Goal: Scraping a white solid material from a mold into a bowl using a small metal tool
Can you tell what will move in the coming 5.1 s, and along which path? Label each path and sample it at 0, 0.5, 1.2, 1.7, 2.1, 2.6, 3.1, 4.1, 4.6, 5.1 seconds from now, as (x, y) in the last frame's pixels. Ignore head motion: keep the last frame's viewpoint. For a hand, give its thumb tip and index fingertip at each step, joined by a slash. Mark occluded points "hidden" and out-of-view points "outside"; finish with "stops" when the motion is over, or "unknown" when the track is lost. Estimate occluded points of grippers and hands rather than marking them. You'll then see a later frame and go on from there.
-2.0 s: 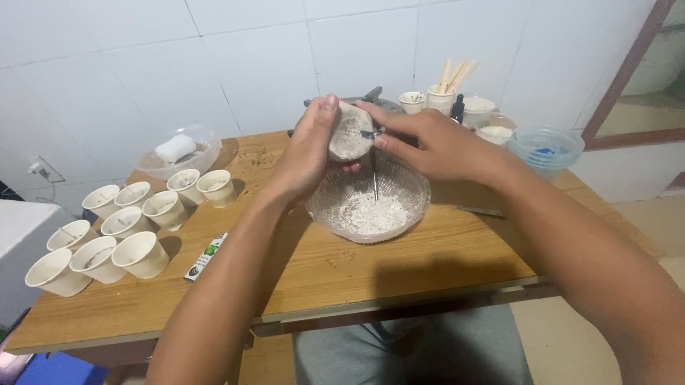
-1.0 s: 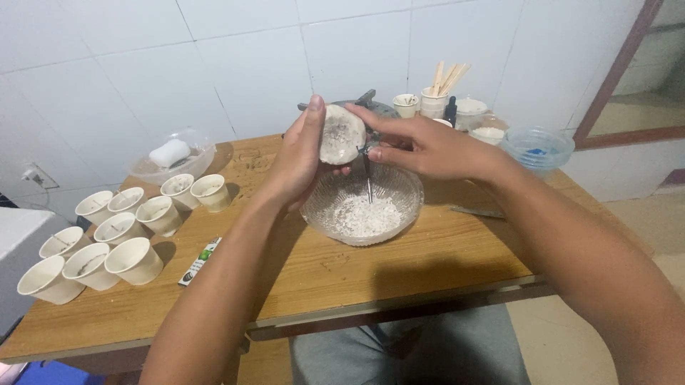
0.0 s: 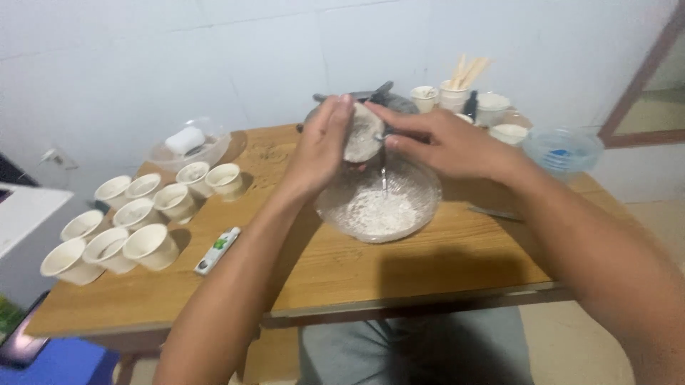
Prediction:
round grayish-white molded block: (362, 134) (358, 132) (365, 135) (362, 132) (364, 132) (365, 135) (363, 137) (358, 115) (354, 113) (360, 117)
left hand: (353, 99)/(374, 115) (345, 99)/(368, 110) (356, 107)/(371, 118) (349, 96)/(373, 116) (356, 102)/(364, 107) (363, 107)/(368, 107) (356, 109)/(366, 118) (353, 107)/(359, 108) (345, 101)/(356, 97) (351, 104)/(364, 101)
right hand: (380, 145)/(365, 109) (384, 153)/(366, 103) (386, 145)/(377, 97) (376, 149)/(365, 104) (375, 146)/(369, 103) (380, 137)/(373, 109) (380, 137)/(367, 110) (389, 128)/(377, 94) (389, 125)/(380, 87) (383, 146)/(373, 86)

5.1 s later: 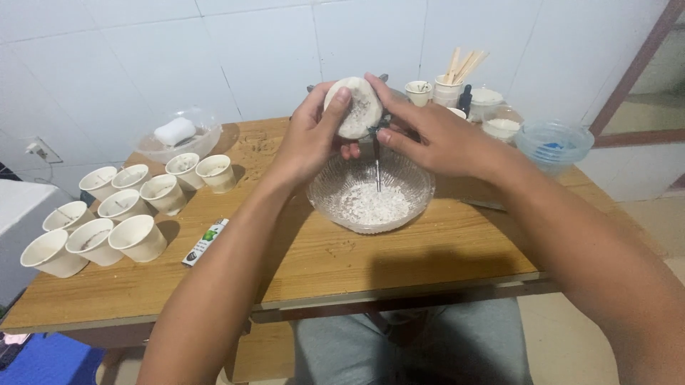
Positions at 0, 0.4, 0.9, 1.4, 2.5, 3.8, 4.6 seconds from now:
right hand: (379, 136)/(368, 75) (378, 131)/(367, 75) (383, 126)/(366, 77) (386, 123)/(367, 79) (381, 132)/(366, 83) (382, 126)/(367, 76) (385, 122)/(366, 86)

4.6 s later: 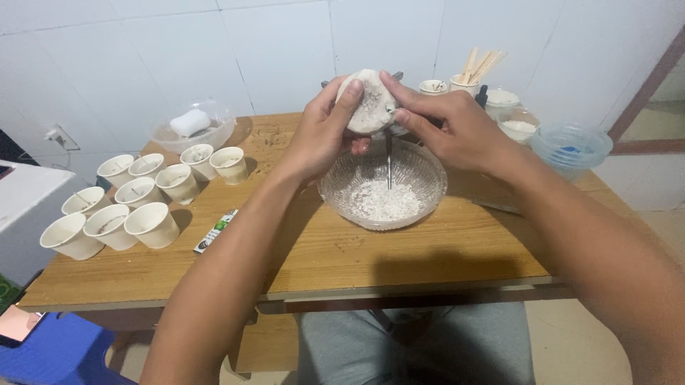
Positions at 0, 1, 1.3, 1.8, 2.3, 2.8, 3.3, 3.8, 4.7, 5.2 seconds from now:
left hand: (360, 85)/(378, 85) (366, 83)/(369, 74) (371, 82)/(370, 70) (370, 80)/(367, 68) (365, 77)/(365, 66) (364, 81)/(364, 71) (364, 83)/(364, 74) (359, 80)/(361, 72) stops
right hand: (398, 117)/(381, 81) (394, 131)/(389, 71) (389, 127)/(385, 72) (397, 118)/(388, 72) (395, 112)/(388, 72) (395, 115)/(385, 79) (390, 124)/(384, 80) (391, 112)/(382, 67) (395, 105)/(380, 74) (395, 100)/(380, 72)

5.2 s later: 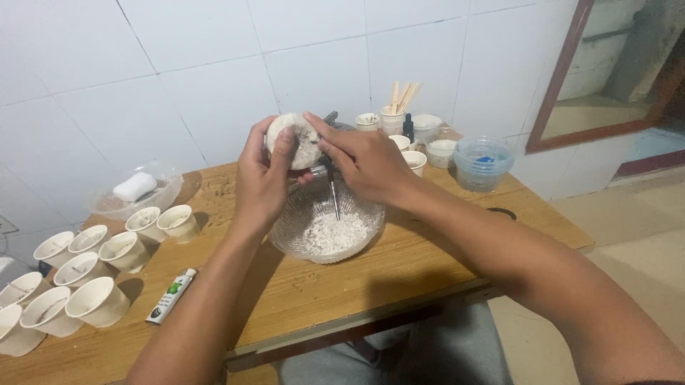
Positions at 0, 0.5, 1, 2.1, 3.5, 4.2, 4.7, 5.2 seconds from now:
round grayish-white molded block: (296, 141) (296, 142) (299, 146) (304, 156) (303, 162) (300, 156) (299, 184) (315, 166)
small metal scraping tool: (331, 180) (330, 180) (330, 180) (335, 185) (336, 188) (330, 185) (327, 203) (333, 178)
left hand: (284, 128)/(286, 118) (283, 129)/(286, 120) (290, 134)/(296, 121) (299, 144)/(305, 132) (300, 149)/(305, 136) (289, 131)/(284, 135) (320, 216)/(280, 150) (333, 193)/(301, 140)
right hand: (324, 141)/(307, 118) (322, 141)/(307, 112) (329, 158)/(312, 119) (324, 172)/(314, 138) (327, 168)/(316, 142) (323, 168)/(307, 128) (330, 198)/(312, 154) (336, 187)/(327, 150)

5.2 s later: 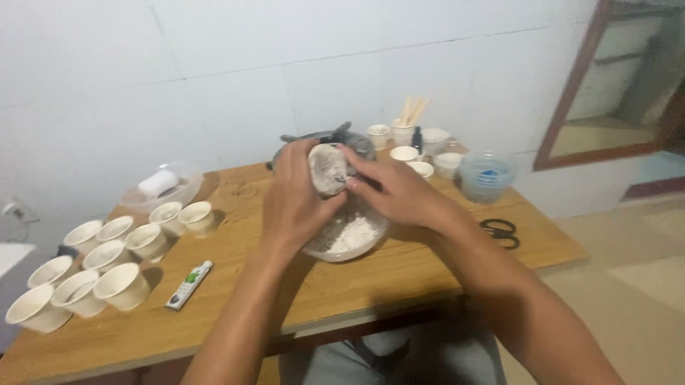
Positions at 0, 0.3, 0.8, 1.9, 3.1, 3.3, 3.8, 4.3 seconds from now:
round grayish-white molded block: (329, 169) (327, 181) (321, 183) stops
small metal scraping tool: (345, 181) (346, 204) stops
left hand: (344, 195)/(317, 143) (344, 207)/(321, 155) (339, 210)/(314, 155) (339, 214)/(317, 161) (335, 217)/(324, 157) (335, 216)/(323, 157) stops
right hand: (348, 189)/(341, 154) (351, 196)/(343, 153) (347, 195)/(337, 163) stops

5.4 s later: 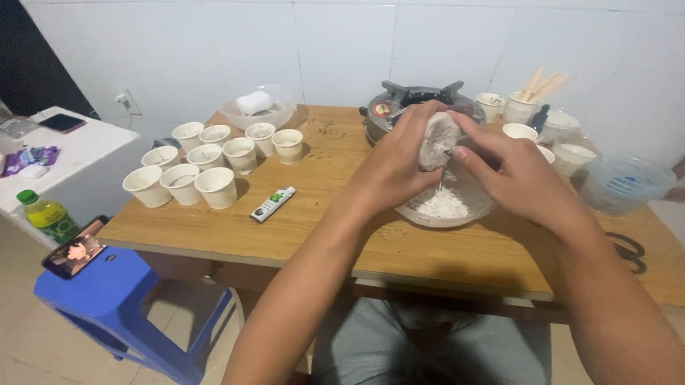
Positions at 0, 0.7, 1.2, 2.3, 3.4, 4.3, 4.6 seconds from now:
left hand: (444, 171)/(447, 111) (435, 183)/(442, 115) (430, 183)/(442, 117) (432, 182)/(442, 113) (430, 182)/(439, 115) (429, 175)/(439, 109) (429, 176)/(435, 112)

